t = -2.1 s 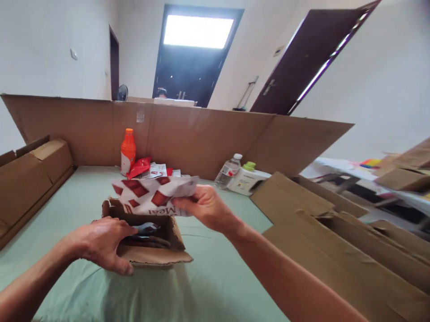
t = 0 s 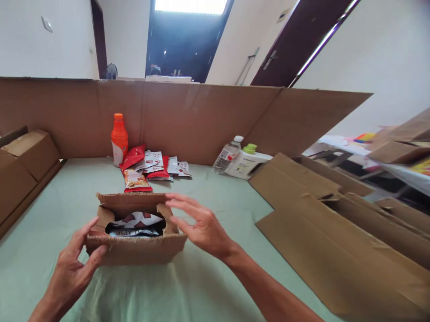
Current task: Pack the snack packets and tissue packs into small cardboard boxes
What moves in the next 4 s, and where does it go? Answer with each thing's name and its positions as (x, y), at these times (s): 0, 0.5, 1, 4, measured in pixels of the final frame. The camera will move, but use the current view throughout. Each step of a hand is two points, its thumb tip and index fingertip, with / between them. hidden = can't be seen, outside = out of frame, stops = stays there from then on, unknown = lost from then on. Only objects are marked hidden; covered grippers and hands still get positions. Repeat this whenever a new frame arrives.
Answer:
small taped cardboard box: (136, 233) (134, 234) (124, 241) (60, 160)
brown cardboard box: (333, 255) (333, 255) (333, 255) (145, 247)
left hand: (102, 242)/(99, 216) (106, 236)/(120, 222) (104, 282)/(110, 244) (97, 293)/(106, 264)
right hand: (171, 214)/(161, 201) (170, 251)/(157, 222) (159, 229)/(150, 209) (179, 298)/(180, 291)

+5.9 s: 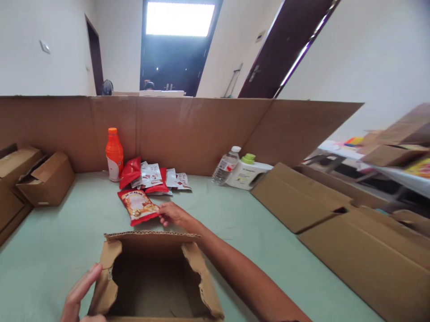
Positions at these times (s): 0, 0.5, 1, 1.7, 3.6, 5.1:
brown cardboard box: hidden hidden (162, 290) outside (154, 283) hidden
red walnut snack packet: (139, 206) (196, 238) (208, 246) (175, 237) (160, 289) (160, 289)
red walnut snack packet: (130, 172) (130, 172) (130, 172) (130, 172) (143, 180) (216, 214)
right hand: (151, 210)/(152, 210) (211, 229)/(213, 228) (210, 247)/(210, 240) (197, 275)/(201, 264) (151, 160)/(146, 160) (226, 230)/(224, 218)

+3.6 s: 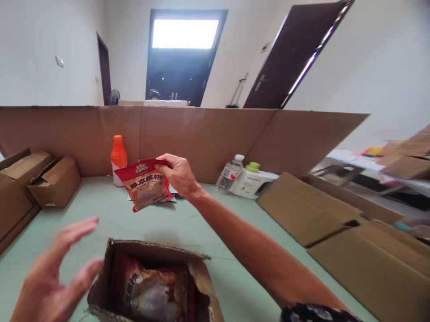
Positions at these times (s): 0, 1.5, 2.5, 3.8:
brown cardboard box: (153, 284) hidden hidden (154, 294)
red walnut snack packet: (146, 184) (218, 221) (136, 282) hidden
right hand: (154, 166)/(149, 166) (227, 237)/(226, 226) (159, 300)/(157, 284) (199, 303)/(188, 267)

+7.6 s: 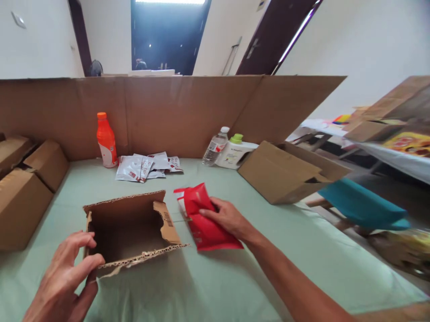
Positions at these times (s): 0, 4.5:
cardboard box with barcode flap: (131, 233) (133, 250)
red snack packet: (207, 220) (140, 257)
left hand: (89, 268)/(104, 267) (96, 295)/(121, 277)
right hand: (198, 211)/(199, 208) (143, 172)/(144, 171)

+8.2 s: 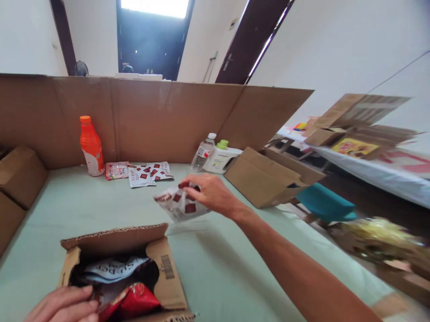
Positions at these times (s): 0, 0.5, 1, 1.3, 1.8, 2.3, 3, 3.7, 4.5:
cardboard box with barcode flap: hidden (117, 308) (116, 314) (113, 310) (110, 313) (113, 311) (119, 292) (58, 230) (106, 236)
white Super Meal packet: (181, 203) (178, 240) (139, 255) (109, 266) (99, 273) (110, 296) hidden hidden hidden
right hand: (182, 188)/(175, 188) (194, 243)/(185, 247) unknown

